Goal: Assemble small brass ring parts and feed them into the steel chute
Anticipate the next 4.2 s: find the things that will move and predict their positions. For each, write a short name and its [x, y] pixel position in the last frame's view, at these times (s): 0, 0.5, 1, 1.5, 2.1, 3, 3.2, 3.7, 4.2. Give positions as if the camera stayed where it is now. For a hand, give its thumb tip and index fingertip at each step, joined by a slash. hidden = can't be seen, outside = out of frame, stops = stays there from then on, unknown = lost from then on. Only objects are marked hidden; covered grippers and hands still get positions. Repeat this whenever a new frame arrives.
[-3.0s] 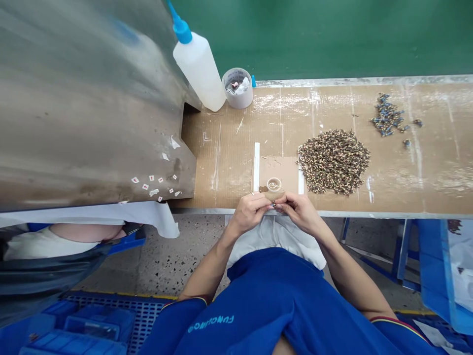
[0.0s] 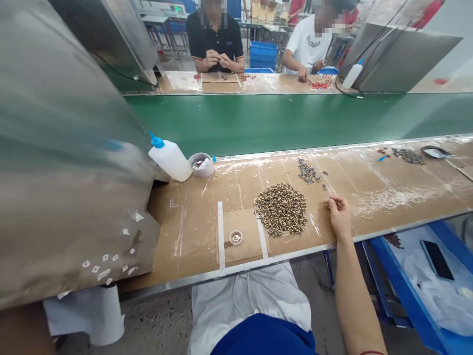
thin wooden applicator stick: [238, 238] [238, 238] [238, 238] [238, 238] [238, 238] [240, 238] [239, 238] [241, 236] [246, 248]
small bluish metal part: hidden hidden hidden [100, 344] [237, 269] [237, 256] [237, 255] [237, 254] [241, 255]
right hand: [327, 196]/[329, 198] [325, 198]/[330, 202] [322, 202]/[331, 204] [324, 198]/[333, 203] [272, 236]/[273, 224] [242, 236]/[237, 242] [239, 236]/[235, 242] [243, 231]/[241, 236] [250, 240]/[249, 243]

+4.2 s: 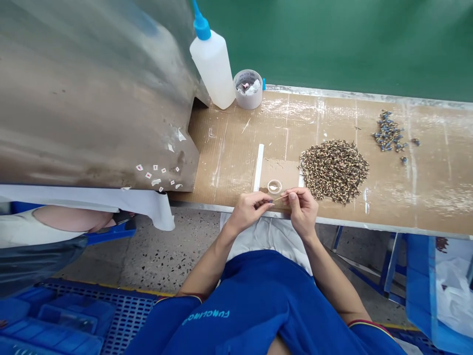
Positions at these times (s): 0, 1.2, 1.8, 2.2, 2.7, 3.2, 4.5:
thin wooden applicator stick: [281, 198] [279, 199] [281, 195] [279, 189] stops
small brass ring part: hidden hidden hidden hidden hidden [319, 201] [280, 205]
right hand: [290, 192]/[284, 195] [284, 196]/[278, 199] [295, 192]/[289, 193] [286, 187]/[283, 179] [331, 199]/[327, 199] [322, 201]/[317, 199] [281, 205]/[280, 204]

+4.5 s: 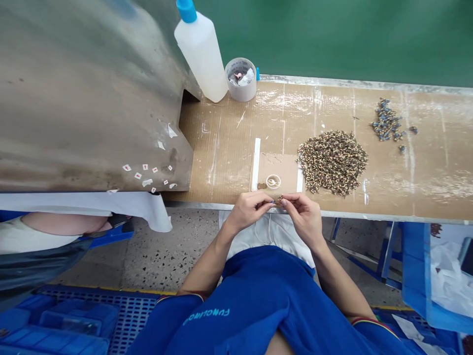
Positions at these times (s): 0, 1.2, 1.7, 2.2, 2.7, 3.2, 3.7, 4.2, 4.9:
left hand: [275, 203]/[273, 206] [272, 204]/[267, 211] [270, 206]/[266, 214] [275, 204]/[274, 208] [274, 203]/[271, 210] [274, 205]/[267, 212] [275, 205]/[267, 212] [274, 205]/[269, 211] [277, 204]/[276, 203]
right hand: [280, 200]/[279, 199] [275, 205]/[273, 210] [274, 206]/[274, 213] [277, 202]/[277, 204] [275, 202]/[275, 206] [276, 203]/[277, 208] [277, 203]/[278, 208] [280, 204]/[279, 209] [280, 200]/[279, 202]

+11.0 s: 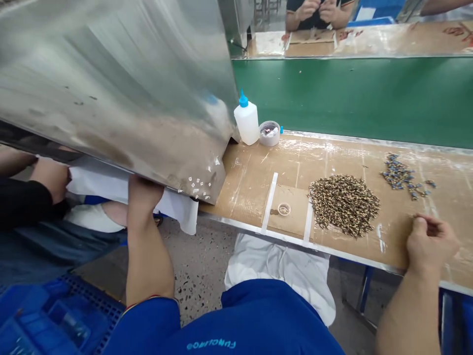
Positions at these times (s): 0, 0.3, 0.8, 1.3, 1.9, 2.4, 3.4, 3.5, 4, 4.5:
thin wooden applicator stick: [286, 210] [286, 210] [286, 210] [286, 210] [286, 208] [289, 212] [294, 219] [293, 222] stops
small bluish metal part: hidden [148, 202] [228, 214] [271, 219] [278, 223] [278, 222] [282, 223] stops
left hand: [166, 157]/[164, 157] [155, 200]/[142, 198] [224, 212]/[227, 215] [273, 218]/[271, 217] [280, 224]/[278, 224] [280, 223]/[278, 223] [283, 224]/[282, 226] stops
right hand: [413, 219]/[415, 220] [408, 214]/[413, 223] [410, 215]/[415, 220] [379, 216]/[378, 215] [284, 210]/[281, 212] [283, 208]/[281, 211] [306, 216]/[306, 219] [304, 216]/[303, 220] [299, 217]/[297, 220] [297, 219]/[295, 221]

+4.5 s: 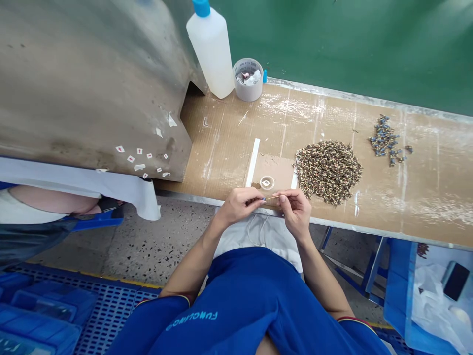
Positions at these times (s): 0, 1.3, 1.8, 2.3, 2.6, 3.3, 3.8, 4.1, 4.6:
thin wooden applicator stick: [273, 197] [273, 199] [273, 198] [274, 195] [273, 184] [277, 190] [274, 194] stops
right hand: [281, 196]/[279, 196] [280, 198]/[279, 198] [281, 197]/[280, 198] [286, 195]/[285, 196] [277, 188]/[274, 189] [293, 189]/[291, 193] [283, 193]/[282, 195] [280, 194]/[278, 194] [278, 196]/[276, 196]

